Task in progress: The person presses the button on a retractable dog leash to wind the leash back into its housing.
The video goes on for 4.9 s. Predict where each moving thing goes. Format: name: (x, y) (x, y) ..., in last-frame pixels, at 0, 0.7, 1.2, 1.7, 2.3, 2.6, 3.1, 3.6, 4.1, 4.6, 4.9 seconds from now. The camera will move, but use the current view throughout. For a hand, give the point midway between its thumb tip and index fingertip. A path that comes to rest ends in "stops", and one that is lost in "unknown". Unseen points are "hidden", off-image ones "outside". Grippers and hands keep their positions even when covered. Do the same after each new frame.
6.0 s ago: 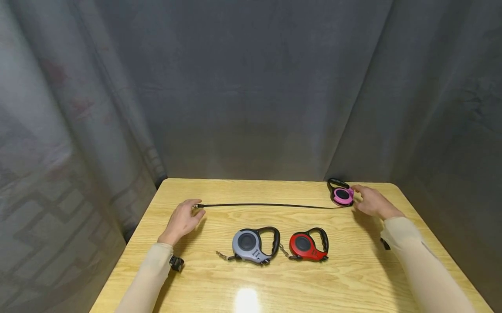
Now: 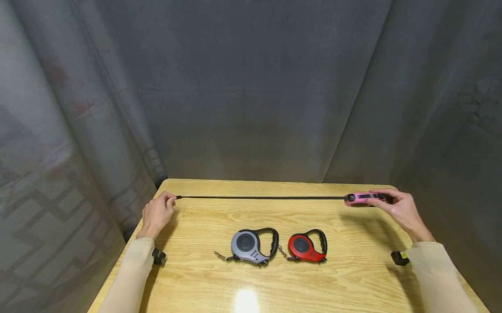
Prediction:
pink retractable dog leash: (364, 199) (356, 199) (353, 199) (350, 200) (347, 200) (347, 200) (344, 201) (340, 200) (339, 201) (336, 202) (334, 202)
left hand: (173, 201) (173, 202) (176, 202) (178, 204) (181, 203) (182, 204) (186, 205) (190, 204) stops
right hand: (376, 198) (367, 198) (365, 197) (362, 198) (359, 198) (359, 199) (355, 199) (351, 199) (349, 200) (346, 200) (345, 200)

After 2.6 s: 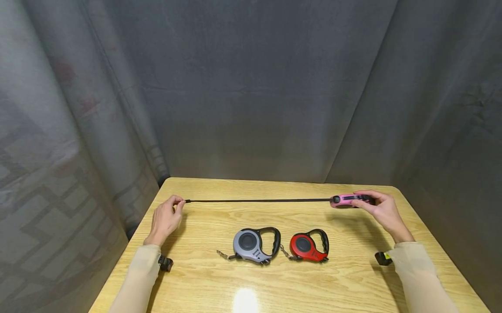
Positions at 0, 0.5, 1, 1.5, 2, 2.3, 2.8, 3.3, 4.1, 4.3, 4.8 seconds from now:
pink retractable dog leash: (349, 201) (346, 201) (343, 201) (341, 201) (338, 202) (336, 202) (333, 203) (330, 204) (326, 206) stops
left hand: (184, 203) (188, 204) (192, 203) (193, 203) (194, 204) (196, 204) (197, 204) stops
right hand: (361, 199) (357, 200) (353, 200) (351, 200) (348, 201) (347, 201) (343, 201) (339, 203) (335, 205) stops

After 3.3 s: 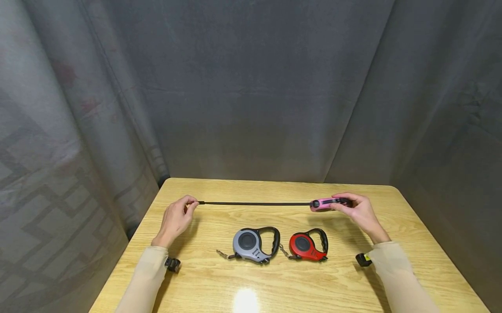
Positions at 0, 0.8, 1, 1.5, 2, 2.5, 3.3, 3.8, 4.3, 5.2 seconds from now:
pink retractable dog leash: (329, 203) (325, 205) (324, 205) (322, 206) (321, 207) (318, 208) (312, 208) (308, 207) stops
left hand: (198, 205) (199, 205) (199, 206) (200, 206) (203, 208) (206, 209) (209, 210) (212, 210) stops
right hand: (338, 203) (334, 204) (333, 205) (330, 205) (328, 207) (326, 207) (320, 208) (317, 208) stops

